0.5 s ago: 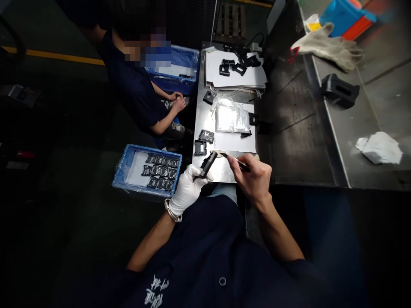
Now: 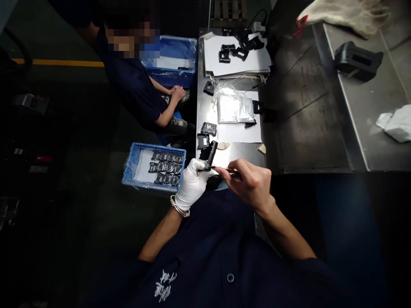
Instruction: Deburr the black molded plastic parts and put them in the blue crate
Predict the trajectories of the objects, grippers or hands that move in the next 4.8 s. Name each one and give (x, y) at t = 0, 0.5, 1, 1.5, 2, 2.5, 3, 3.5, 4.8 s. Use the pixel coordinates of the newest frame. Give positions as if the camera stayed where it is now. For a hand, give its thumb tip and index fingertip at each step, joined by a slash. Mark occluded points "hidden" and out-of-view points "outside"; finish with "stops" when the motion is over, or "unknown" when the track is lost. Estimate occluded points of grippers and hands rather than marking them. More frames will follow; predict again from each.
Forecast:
black molded plastic part: (209, 156) (212, 159) (217, 165) (214, 162) (216, 165) (218, 166) (212, 171) (211, 173) (217, 177)
slim deburring knife: (229, 172) (231, 168) (238, 151) (242, 159) (242, 165) (240, 167) (230, 170) (236, 169) (245, 173)
left hand: (213, 169)/(205, 169) (215, 175)/(210, 176) (217, 182)/(208, 183) (216, 175)/(208, 175) (215, 177)/(211, 176) (214, 182)/(209, 179) (203, 164)/(197, 178) (199, 165)/(203, 178) (203, 170)/(207, 182)
right hand: (219, 170)/(231, 172) (221, 167)/(236, 171) (230, 151)/(245, 157) (240, 161)/(239, 165) (229, 168)/(232, 152) (225, 169)/(226, 154) (215, 171)/(219, 165) (223, 168)/(220, 166) (230, 177)/(227, 171)

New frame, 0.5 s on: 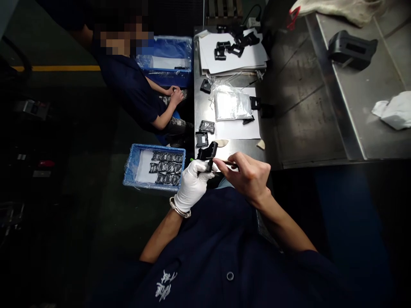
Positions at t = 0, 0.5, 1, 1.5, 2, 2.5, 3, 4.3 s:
black molded plastic part: (208, 155) (213, 161) (209, 158) (211, 159) (213, 161) (208, 167) (207, 168) (213, 172)
slim deburring knife: (228, 163) (234, 147) (238, 154) (238, 159) (236, 161) (227, 165) (233, 164) (241, 168)
left hand: (211, 171)/(206, 172) (213, 177)/(204, 178) (212, 170)/(204, 171) (210, 171)/(207, 171) (209, 176)/(205, 174) (198, 160)/(193, 174) (194, 160)/(199, 174) (198, 165)/(203, 177)
right hand: (216, 162)/(232, 165) (225, 146)/(241, 152) (235, 155)/(235, 160) (223, 162)/(227, 146) (219, 163)/(221, 149) (211, 166)/(215, 160) (218, 163)/(216, 161) (225, 171)/(223, 165)

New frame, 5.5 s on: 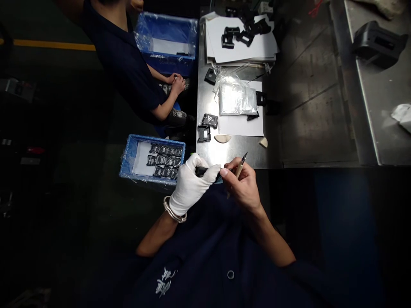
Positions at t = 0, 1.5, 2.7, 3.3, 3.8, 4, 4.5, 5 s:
black molded plastic part: (209, 173) (214, 161) (211, 166) (212, 167) (213, 169) (215, 171) (212, 168) (211, 166)
slim deburring knife: (239, 169) (233, 174) (231, 177) (232, 177) (235, 168) (236, 166) (245, 167) (235, 183)
left hand: (218, 165)/(204, 173) (200, 151)/(203, 153) (231, 190)/(212, 147) (231, 195)/(212, 148) (235, 201)/(216, 149) (236, 202)/(216, 151) (232, 200)/(212, 148) (233, 194)/(210, 146)
right hand: (222, 169)/(228, 175) (224, 167)/(220, 167) (228, 178)/(229, 179) (224, 175)/(231, 179) (226, 167)/(235, 172) (227, 166)/(236, 170) (232, 163)/(238, 171) (222, 181)/(230, 186)

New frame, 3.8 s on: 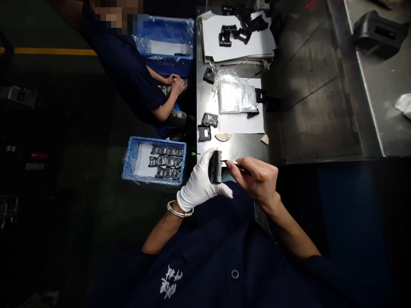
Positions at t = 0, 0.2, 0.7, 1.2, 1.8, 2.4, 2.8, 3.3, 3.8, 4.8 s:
black molded plastic part: (215, 167) (217, 168) (214, 165) (212, 163) (220, 172) (215, 171) (213, 168) (213, 165) (224, 162) (214, 147)
slim deburring knife: (237, 165) (238, 163) (245, 165) (232, 182) (238, 171) (244, 161) (248, 175) (241, 175) (276, 166) (245, 147)
left hand: (238, 198)/(216, 147) (239, 199)/(217, 148) (235, 197)/(213, 146) (235, 191)/(211, 144) (242, 205)/(219, 150) (237, 195)/(214, 149) (237, 189)/(215, 148) (195, 141)/(207, 150) (210, 151)/(226, 154) (219, 149)/(211, 151)
right hand: (228, 164)/(237, 169) (229, 163)/(238, 167) (234, 160)/(240, 168) (224, 178)/(233, 183) (230, 166)/(239, 173) (242, 155)/(240, 168) (245, 165)/(238, 176) (223, 175)/(223, 169) (226, 170)/(233, 174) (240, 152)/(238, 150)

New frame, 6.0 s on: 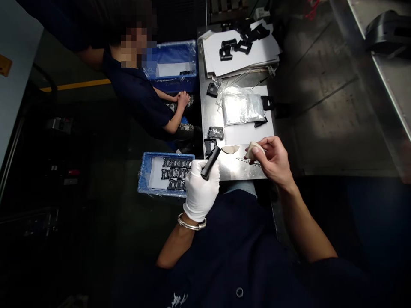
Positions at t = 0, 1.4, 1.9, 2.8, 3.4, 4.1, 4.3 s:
black molded plastic part: (211, 163) (216, 174) (208, 174) (204, 180) (207, 186) (210, 191) (210, 189)
beige polishing wedge: (253, 151) (218, 216) (212, 195) (217, 217) (214, 230) (239, 190) (232, 214)
left hand: (216, 163)/(210, 166) (221, 180)/(220, 175) (214, 177)/(213, 170) (213, 183)/(212, 181) (217, 188)/(216, 180) (220, 192)/(217, 188) (220, 191)/(216, 189)
right hand: (254, 150)/(259, 146) (219, 190)/(218, 185) (219, 178)/(219, 175) (226, 188)/(224, 181) (220, 187)/(220, 180) (235, 171)/(236, 167) (238, 182)/(237, 175)

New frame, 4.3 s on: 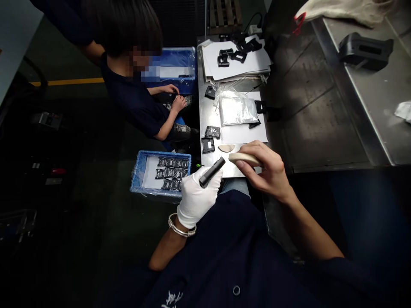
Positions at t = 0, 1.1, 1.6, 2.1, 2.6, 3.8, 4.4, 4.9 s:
black molded plastic part: (212, 172) (213, 169) (215, 166) (218, 166) (223, 167) (222, 172) (219, 161) (220, 162)
beige polishing wedge: (244, 159) (231, 156) (249, 153) (260, 153) (258, 158) (239, 166) (236, 168) (230, 171)
left hand: (222, 173)/(218, 173) (222, 171)/(220, 170) (226, 167)/(222, 168) (229, 167)/(224, 169) (236, 168)/(228, 175) (233, 171)/(229, 175) (227, 165)/(225, 156) (226, 167)/(226, 162)
right hand: (239, 163)/(238, 156) (237, 159)/(226, 155) (253, 152)/(244, 148) (251, 155)/(260, 151) (258, 161)/(253, 156) (241, 170)/(225, 169) (230, 172)/(228, 162) (222, 176)/(221, 169)

